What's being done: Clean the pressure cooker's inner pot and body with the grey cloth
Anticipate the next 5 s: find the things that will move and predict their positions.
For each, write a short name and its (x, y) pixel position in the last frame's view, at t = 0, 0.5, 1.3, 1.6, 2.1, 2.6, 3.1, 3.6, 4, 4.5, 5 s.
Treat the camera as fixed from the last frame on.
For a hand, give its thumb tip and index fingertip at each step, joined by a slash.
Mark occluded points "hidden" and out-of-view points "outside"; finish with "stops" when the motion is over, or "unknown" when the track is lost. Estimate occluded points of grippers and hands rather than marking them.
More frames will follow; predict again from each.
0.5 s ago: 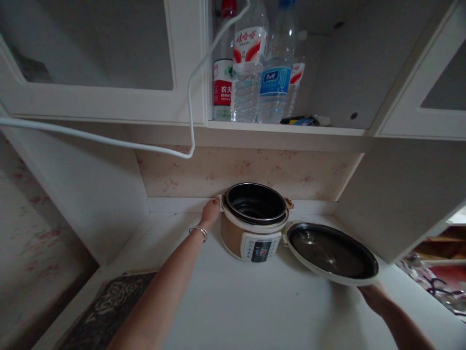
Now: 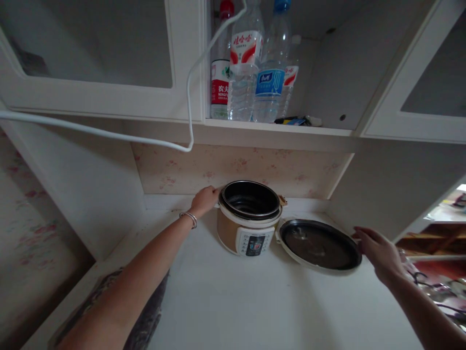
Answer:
copper and black inner pot: (250, 201) (250, 202) (243, 171) (191, 174) (167, 222) (172, 231) (173, 231) (173, 231) (173, 231) (173, 231) hidden
grey patterned cloth: (116, 309) (116, 309) (116, 309) (116, 309) (116, 309) (116, 309) (116, 309) (116, 309) (116, 309) (159, 313) (176, 303)
left hand: (218, 190)/(216, 196) (227, 198)/(223, 200) (213, 165)/(211, 171) (150, 172)/(147, 178) unknown

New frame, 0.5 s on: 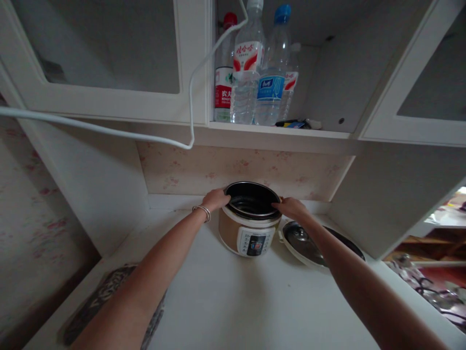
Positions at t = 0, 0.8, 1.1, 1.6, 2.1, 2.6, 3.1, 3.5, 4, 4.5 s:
copper and black inner pot: (251, 202) (245, 171) (195, 174) (171, 220) (176, 230) (176, 229) (176, 229) (176, 229) (176, 229) hidden
grey patterned cloth: (108, 301) (108, 301) (108, 301) (108, 301) (108, 301) (108, 301) (108, 301) (108, 301) (164, 306) (178, 298)
left hand: (229, 198)/(225, 200) (216, 166)/(214, 171) (157, 171)/(154, 177) unknown
right hand: (273, 204)/(280, 209) (272, 165)/(277, 169) (226, 169)/(231, 177) (197, 211)/(200, 222) (198, 228)/(198, 230) (205, 268)/(207, 264) (218, 281)/(216, 283) (218, 282)/(215, 284) outside/(161, 329) (185, 316)/(175, 299)

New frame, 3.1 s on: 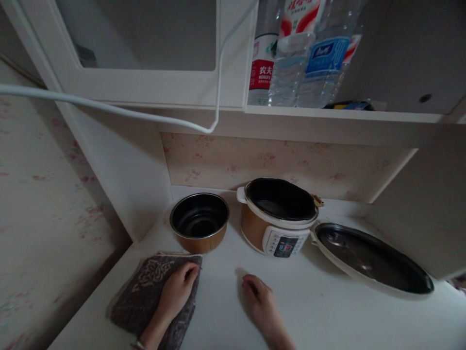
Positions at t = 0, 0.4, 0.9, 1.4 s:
grey patterned cloth: (155, 297) (155, 297) (193, 302) (205, 294)
left hand: (196, 268)/(199, 270) (197, 264)/(197, 266) (185, 253)/(179, 249) unknown
right hand: (244, 281)/(241, 282) (244, 281)/(240, 283) (194, 349)/(190, 322) (211, 311)/(200, 292)

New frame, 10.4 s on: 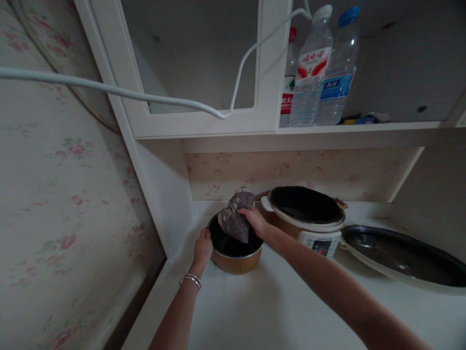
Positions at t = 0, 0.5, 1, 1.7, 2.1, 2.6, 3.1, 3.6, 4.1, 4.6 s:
copper and black inner pot: (235, 244) (232, 237) (233, 239) (236, 235) (236, 235) (237, 234) (236, 234) (239, 230) stops
grey patterned cloth: (236, 216) (281, 252) (264, 260) stops
left hand: (207, 230)/(211, 227) (205, 235)/(205, 227) (211, 251)/(210, 241) (231, 249)/(232, 241) (223, 246)/(223, 249) (226, 248)/(231, 240) (219, 244)/(220, 243) (243, 259)/(248, 250) (217, 237)/(218, 234) (231, 245)/(234, 240)
right hand: (236, 208)/(235, 207) (277, 264)/(276, 246) (259, 265)/(257, 253) (257, 266)/(256, 253) (256, 265)/(255, 252) (256, 267)/(256, 253) stops

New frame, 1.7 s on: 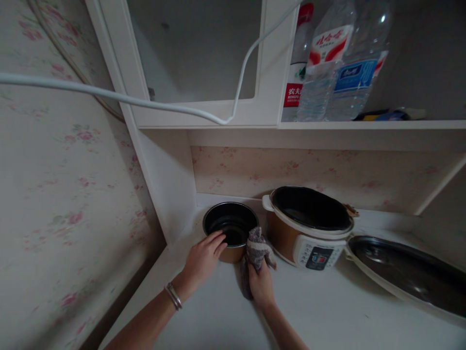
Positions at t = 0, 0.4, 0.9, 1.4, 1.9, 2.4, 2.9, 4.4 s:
left hand: (224, 244)/(227, 236) (217, 240)/(218, 242) (220, 242)/(226, 235) (214, 237)/(215, 236) (235, 254)/(241, 247) (213, 230)/(214, 227) (224, 239)/(228, 235) (216, 233)/(217, 228)

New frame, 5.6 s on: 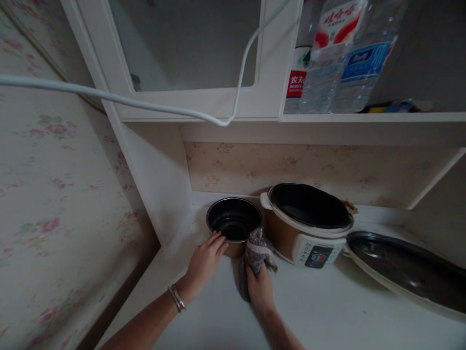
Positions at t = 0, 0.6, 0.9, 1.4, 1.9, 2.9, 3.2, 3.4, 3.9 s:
left hand: (226, 244)/(228, 238) (218, 233)/(218, 230) (228, 247)/(233, 239) (211, 227)/(214, 223) (219, 244)/(224, 238) (209, 227)/(213, 220) (212, 231)/(215, 224) (217, 245)/(223, 236) (209, 223)/(212, 219)

